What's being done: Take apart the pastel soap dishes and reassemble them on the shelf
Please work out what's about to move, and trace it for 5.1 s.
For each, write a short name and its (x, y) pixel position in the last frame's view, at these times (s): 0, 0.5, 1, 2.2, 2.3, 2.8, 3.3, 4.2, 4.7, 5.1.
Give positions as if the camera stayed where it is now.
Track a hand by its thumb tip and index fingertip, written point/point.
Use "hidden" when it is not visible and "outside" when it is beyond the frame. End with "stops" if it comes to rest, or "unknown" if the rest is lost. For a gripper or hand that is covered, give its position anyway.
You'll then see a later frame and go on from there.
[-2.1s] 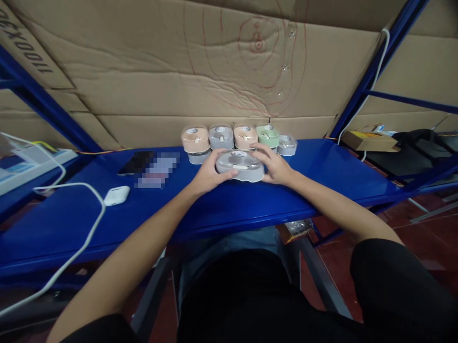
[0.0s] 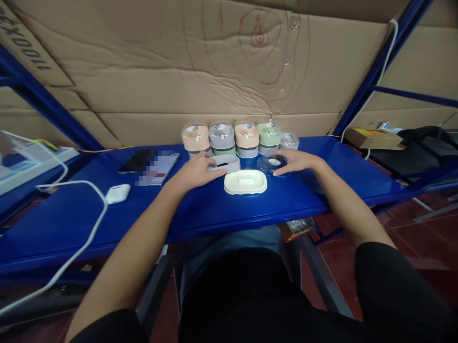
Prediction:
clear soap dish lid: (272, 163) (271, 164) hidden (249, 173) (250, 174) (279, 174) (290, 157) (305, 137) stops
gray soap dish tray: (224, 165) (220, 165) (248, 172) (248, 180) (249, 180) (276, 179) (289, 163) (305, 143) stops
cream soap dish base: (245, 182) (245, 182) (245, 182) (252, 191) (253, 191) (272, 189) hidden hidden hidden hidden
clear soap dish lid: (289, 138) (289, 138) (289, 138) (289, 138) (289, 138) (289, 138) (289, 138) (287, 142) (284, 165) (245, 174)
gray soap dish tray: (289, 144) (289, 144) (289, 144) (289, 144) (289, 144) (289, 144) (289, 144) (283, 147) (276, 172) (241, 181)
left hand: (226, 171)/(217, 171) (220, 178)/(212, 171) (244, 185)/(241, 174) (250, 197)/(239, 153) (249, 196)/(239, 154) (250, 191)/(241, 159) (248, 190)/(243, 162) (249, 191)/(244, 163) (250, 194)/(244, 162) (250, 194)/(247, 157)

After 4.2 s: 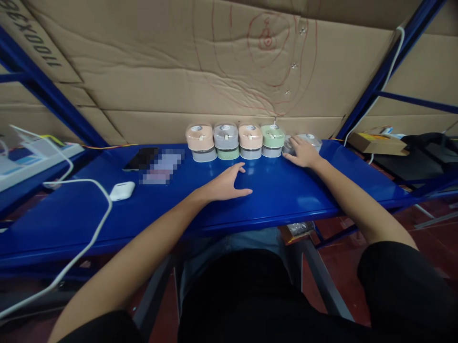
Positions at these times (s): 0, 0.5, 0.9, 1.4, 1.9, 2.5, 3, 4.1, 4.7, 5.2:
clear soap dish lid: (292, 144) (289, 168) (252, 175) (281, 158) (280, 165) (280, 164) (281, 164) (258, 178) (318, 116) (311, 131)
gray soap dish tray: (290, 150) (288, 174) (252, 182) (257, 179) (231, 161) (242, 162) (257, 180) (258, 184) (317, 122) (309, 136)
cream soap dish base: hidden hidden (260, 195) (258, 186) (258, 186) (258, 186) (258, 186) (261, 197) hidden hidden
left hand: (252, 192)/(248, 164) (253, 195)/(248, 163) (253, 195)/(251, 158) (253, 186)/(255, 181) (232, 165)/(224, 167) (242, 174)/(233, 170) (254, 197)/(251, 175) (252, 200)/(246, 159) (250, 185)/(245, 159) (250, 186)/(246, 161)
right hand: (282, 154)/(287, 140) (285, 179)/(287, 160) (257, 194)/(245, 163) (278, 170)/(276, 155) (279, 180)/(273, 157) (278, 178)/(273, 157) (278, 177)/(273, 157) (261, 202)/(246, 170) (307, 128)/(325, 114) (302, 135)/(323, 125)

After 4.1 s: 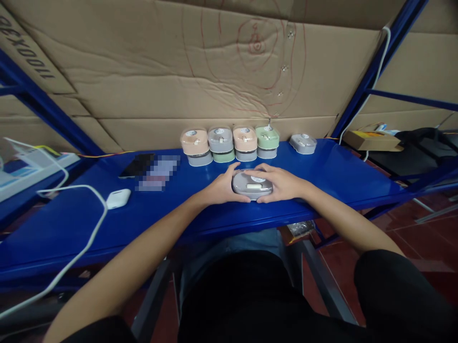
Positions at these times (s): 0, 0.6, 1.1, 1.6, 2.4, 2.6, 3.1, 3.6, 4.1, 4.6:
clear soap dish lid: (253, 180) (311, 116) (305, 131) stops
gray soap dish tray: (253, 186) (311, 122) (304, 136) (307, 136) stops
clear soap dish lid: (267, 132) (267, 132) (267, 132) (265, 132) (273, 115) (252, 140) (243, 171) (266, 164) (271, 165) (270, 167)
green soap dish tray: (267, 140) (267, 140) (267, 140) (263, 140) (272, 122) (251, 148) (241, 175) (246, 181) (246, 179) (227, 168)
cream soap dish base: hidden hidden hidden hidden (269, 128) (247, 157) (251, 192) stops
left hand: (249, 202)/(242, 161) (246, 188)/(241, 162) (247, 188)/(241, 163) (246, 189)/(243, 164) (242, 175)/(236, 156) (229, 159)/(232, 153) (245, 189)/(237, 159) (245, 197)/(247, 177) (246, 187)/(247, 182) (231, 175)/(224, 172)
right hand: (258, 204)/(242, 173) (301, 128)/(319, 114) (297, 135)/(317, 125) (258, 160)/(257, 132) (276, 135)/(283, 106) (260, 161)/(258, 129) (245, 193)/(235, 162) (267, 177)/(260, 162) (277, 185)/(263, 159) (272, 182)/(263, 161)

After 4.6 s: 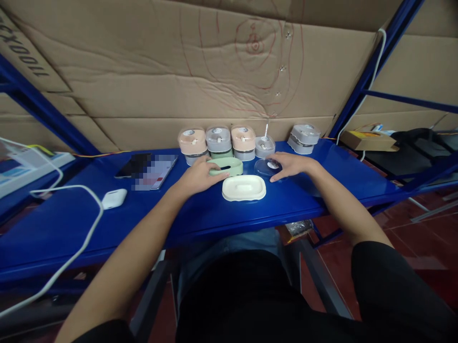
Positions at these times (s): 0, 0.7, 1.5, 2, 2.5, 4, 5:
clear soap dish lid: (268, 167) (271, 165) (260, 158) (247, 175) (270, 171) (283, 141) (283, 141)
green soap dish tray: (225, 168) (242, 177) (249, 181) (246, 181) (268, 177) (283, 146) (283, 146)
clear soap dish lid: (265, 143) (265, 143) (265, 143) (265, 143) (265, 143) (263, 146) (246, 174)
gray soap dish tray: (265, 149) (265, 149) (265, 149) (265, 149) (265, 149) (261, 150) (244, 180)
left hand: (229, 174)/(222, 172) (242, 192)/(238, 179) (248, 199)/(240, 161) (246, 199)/(236, 158) (246, 194)/(236, 163) (244, 194)/(238, 167) (246, 198)/(242, 159)
right hand: (270, 182)/(261, 161) (270, 182)/(262, 162) (258, 177)/(251, 150) (247, 193)/(234, 169) (268, 183)/(265, 164) (257, 158)/(262, 148) (250, 193)/(239, 164)

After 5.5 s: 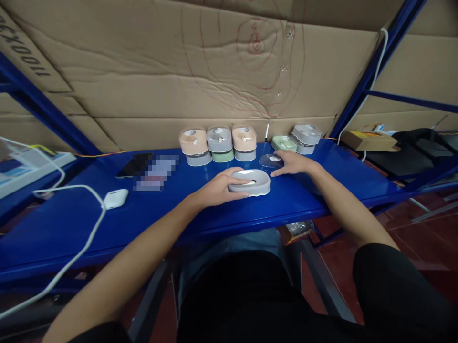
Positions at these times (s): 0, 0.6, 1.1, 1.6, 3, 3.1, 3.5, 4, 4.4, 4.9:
clear soap dish lid: (271, 161) (271, 162) (273, 161) (271, 160) (247, 177) (247, 177) (247, 178) (244, 173) (265, 134) (284, 130)
gray soap dish tray: (250, 181) (225, 167) (240, 170) (251, 184) (246, 183) (246, 183) (247, 183) (244, 178) (264, 141) (283, 135)
left hand: (248, 197)/(252, 184) (229, 178)/(221, 173) (240, 185)/(236, 177) (246, 201)/(249, 178) (245, 199)/(242, 166) (246, 199)/(242, 167) (246, 199)/(241, 166) (242, 194)/(237, 164) (237, 172)/(225, 147) (238, 174)/(231, 156)
right hand: (270, 177)/(270, 156) (270, 175)/(269, 155) (271, 175)/(268, 156) (270, 174)/(268, 153) (247, 193)/(238, 172) (248, 193)/(238, 172) (247, 193)/(239, 172) (251, 195)/(240, 164) (265, 156)/(270, 127) (279, 136)/(291, 128)

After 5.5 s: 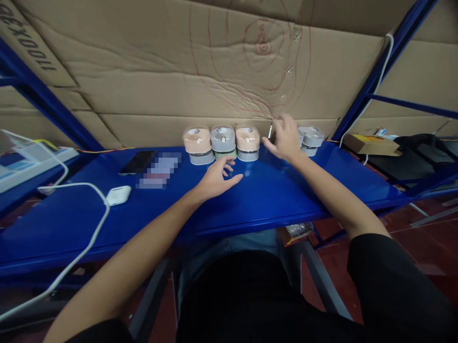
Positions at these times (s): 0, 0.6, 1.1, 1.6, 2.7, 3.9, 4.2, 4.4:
clear soap dish lid: (248, 133) (250, 131) (246, 160) (247, 174) (269, 166) (272, 157) (272, 152) (271, 151)
peach soap dish tray: (248, 142) (249, 138) (248, 167) (247, 179) (231, 167) (253, 182) stops
cream soap dish base: hidden hidden (245, 174) (256, 192) (256, 197) stops
left hand: (241, 177)/(236, 161) (241, 175)/(236, 161) (237, 168)/(231, 154) (248, 195)/(242, 163) (232, 173)/(224, 174) (247, 197)/(244, 182) (250, 197)/(248, 178) (248, 199)/(250, 176)
right hand: (262, 140)/(270, 122) (256, 147)/(253, 129) (256, 174)/(253, 154) (247, 194)/(235, 167) (272, 184)/(264, 161) (267, 173)/(265, 153) (264, 165)/(265, 143) (262, 164)/(264, 140)

